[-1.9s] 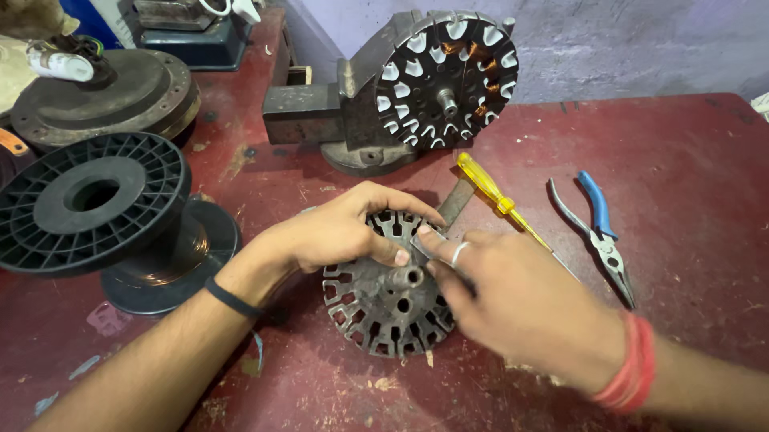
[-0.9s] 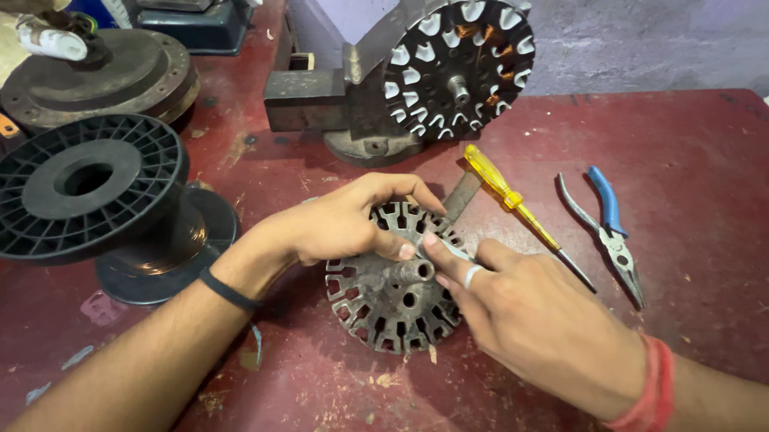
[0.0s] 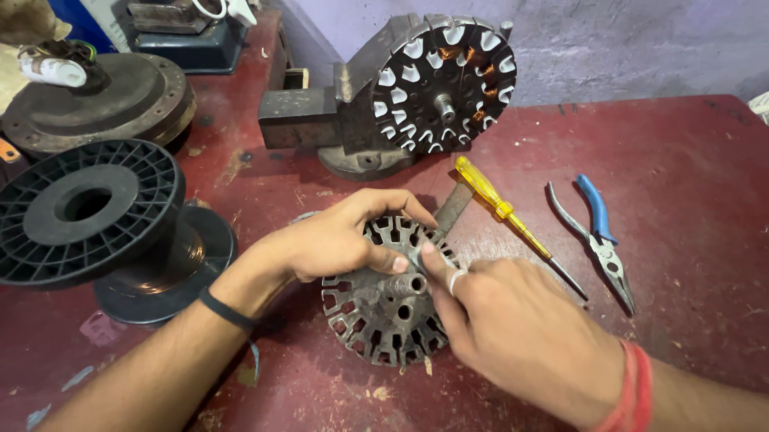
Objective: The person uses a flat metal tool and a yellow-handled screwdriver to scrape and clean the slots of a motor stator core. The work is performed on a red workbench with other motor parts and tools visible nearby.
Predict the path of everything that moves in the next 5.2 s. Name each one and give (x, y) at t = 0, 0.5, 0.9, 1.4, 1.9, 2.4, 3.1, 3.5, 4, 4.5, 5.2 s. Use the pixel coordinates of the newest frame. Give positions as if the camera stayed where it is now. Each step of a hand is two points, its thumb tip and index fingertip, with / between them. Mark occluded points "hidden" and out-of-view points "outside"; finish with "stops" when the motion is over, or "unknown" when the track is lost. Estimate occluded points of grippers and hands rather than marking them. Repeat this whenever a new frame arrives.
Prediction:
flat steel hacksaw blade: (447, 266) (457, 274) (451, 261) (444, 270) (451, 281) (449, 272) (445, 265) (480, 231) (506, 230) (526, 175) (510, 153)
left hand: (407, 272)/(431, 232) (408, 271)/(431, 233) (408, 276)/(433, 232) (401, 275)/(433, 231) (389, 277)/(434, 232) (391, 274)/(433, 229) (389, 274)/(431, 231) (387, 272)/(430, 232) (416, 275)/(434, 234) (422, 265)/(431, 235) (431, 267)/(434, 225)
right hand: (437, 291)/(441, 274) (445, 302)/(460, 291) (447, 300)/(436, 252) (436, 305)/(428, 263) (438, 311)/(433, 263) (438, 296)/(443, 279) (431, 288)/(432, 265) (468, 233)/(481, 209) (518, 187)/(496, 170) (498, 205)/(484, 204) (499, 186)/(468, 205)

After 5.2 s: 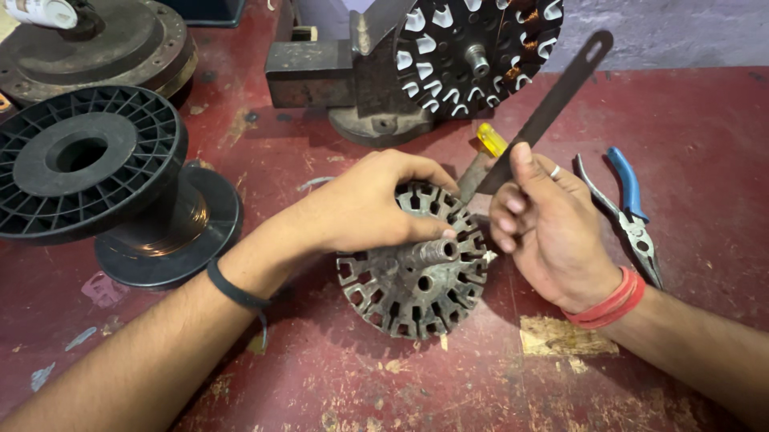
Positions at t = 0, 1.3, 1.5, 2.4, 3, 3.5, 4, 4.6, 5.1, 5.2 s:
flat steel hacksaw blade: (546, 114) (523, 146) (521, 150) (543, 147) (534, 151) (532, 144) (537, 146) (529, 155) (530, 157) (537, 151)
left hand: (449, 238)/(453, 193) (438, 235)/(443, 204) (443, 237)/(448, 198) (448, 241)/(448, 199) (445, 235)/(441, 203) stops
right hand: (529, 152)/(492, 172) (470, 190)/(470, 196) (467, 194)/(463, 194) (493, 202)/(483, 202) (472, 198)/(463, 201) (472, 195)/(466, 205) (473, 194)/(466, 203) (463, 203)/(459, 209) (461, 204)/(461, 210) (467, 200)/(462, 205)

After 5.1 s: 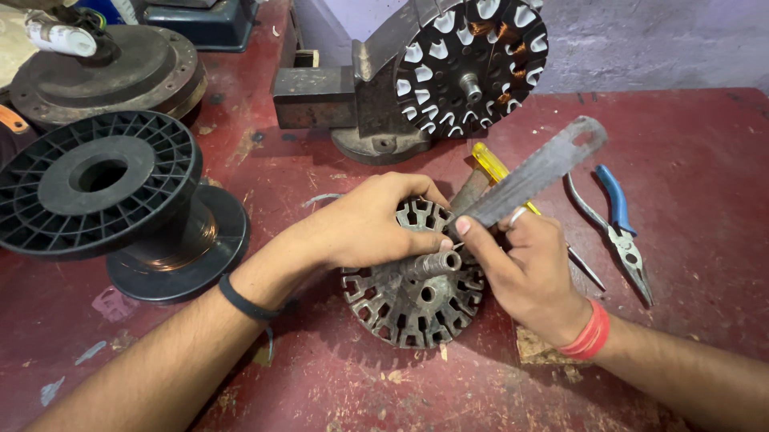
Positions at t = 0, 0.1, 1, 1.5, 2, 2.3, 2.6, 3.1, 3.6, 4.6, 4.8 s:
flat steel hacksaw blade: (526, 178) (533, 172) (521, 170) (527, 165) (526, 165) (518, 171) (515, 170) (537, 163) (553, 156) (543, 257) (548, 259)
yellow-handled screwdriver: (531, 209) (531, 209) (531, 209) (531, 209) (531, 209) (531, 209) (531, 209) (531, 209) (531, 209) (531, 209) (568, 219)
left hand: (448, 249)/(439, 217) (447, 248)/(441, 218) (447, 246)/(440, 218) (449, 246)/(443, 219) (446, 245)/(440, 220) (447, 246)/(442, 221) (445, 246)/(441, 221) (447, 252)/(444, 212) (426, 155)/(444, 169) (432, 138)/(424, 174) (433, 180)/(451, 156)
right hand: (463, 222)/(463, 228) (468, 218)/(463, 222) (469, 213)/(464, 224) (472, 212)/(465, 219) (467, 211)/(461, 219) (465, 214)/(462, 226) (464, 219)/(458, 227) (492, 197)/(490, 214) (510, 188)/(511, 207) (575, 284)/(603, 285) (572, 232)/(622, 230)

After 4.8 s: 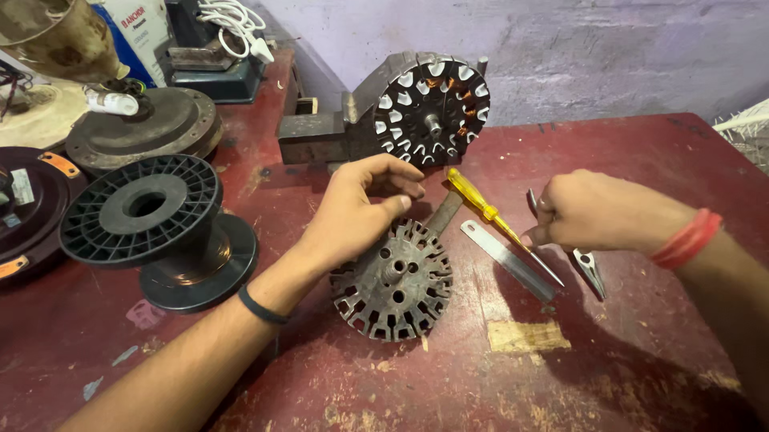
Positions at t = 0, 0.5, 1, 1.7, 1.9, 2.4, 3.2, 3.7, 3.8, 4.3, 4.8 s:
yellow-handled screwdriver: (501, 223) (513, 222) (497, 151) (615, 100) (588, 118) (502, 176) (489, 182) (486, 191) (483, 193) (499, 191) (496, 183)
left hand: (406, 200)/(420, 180) (406, 239)/(432, 210) (413, 241)/(433, 216) (412, 241)/(422, 183) (427, 240)/(433, 193) (398, 202)/(417, 211) (415, 254)/(433, 245) (415, 245)/(430, 244) (414, 244)/(429, 244) (422, 243)/(434, 242) (417, 252)/(431, 244)
right hand: (530, 241)/(572, 237) (531, 241)/(542, 239) (553, 171)/(522, 176) (671, 94)/(646, 106) unknown

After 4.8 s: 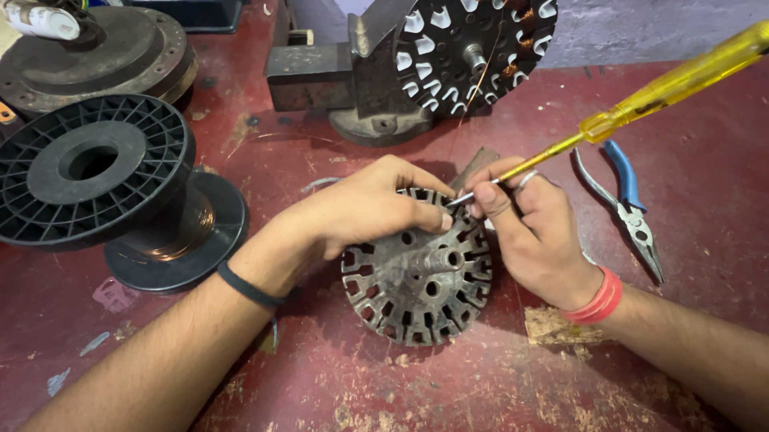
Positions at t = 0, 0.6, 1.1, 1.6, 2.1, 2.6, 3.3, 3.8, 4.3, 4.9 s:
yellow-handled screwdriver: (582, 137) (583, 128) (584, 136) (556, 114) (561, 112) (557, 112) (555, 114) (558, 119) (561, 120) (557, 115)
right hand: (481, 188)/(472, 191) (479, 185)/(478, 185) (467, 196)/(464, 197) (470, 182)/(466, 195) (467, 184)/(467, 196) (466, 188)/(464, 197) (461, 190)/(466, 200) (461, 193)/(464, 201) (464, 193)/(466, 200) (466, 187)/(466, 197)

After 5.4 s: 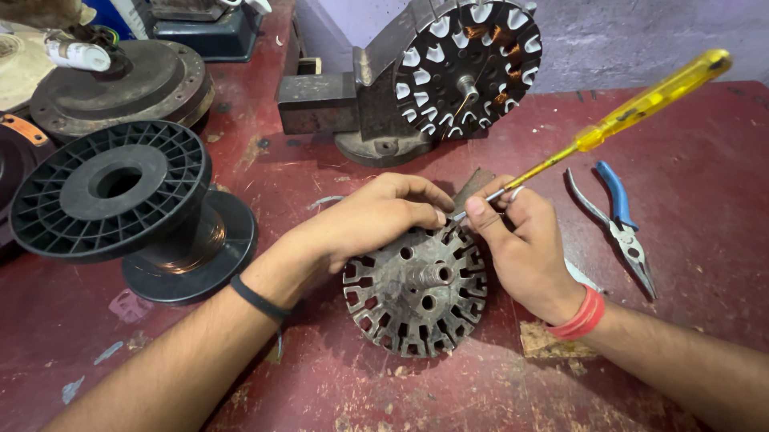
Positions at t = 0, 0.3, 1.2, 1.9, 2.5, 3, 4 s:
yellow-handled screwdriver: (574, 148) (561, 149) (555, 147) (559, 147) (559, 142) stops
left hand: (439, 220)/(452, 212) (441, 219)/(451, 207) (444, 220)/(449, 222) (445, 221)/(451, 224) (443, 221)/(449, 224) (420, 203)/(438, 212) (418, 204)/(436, 210)

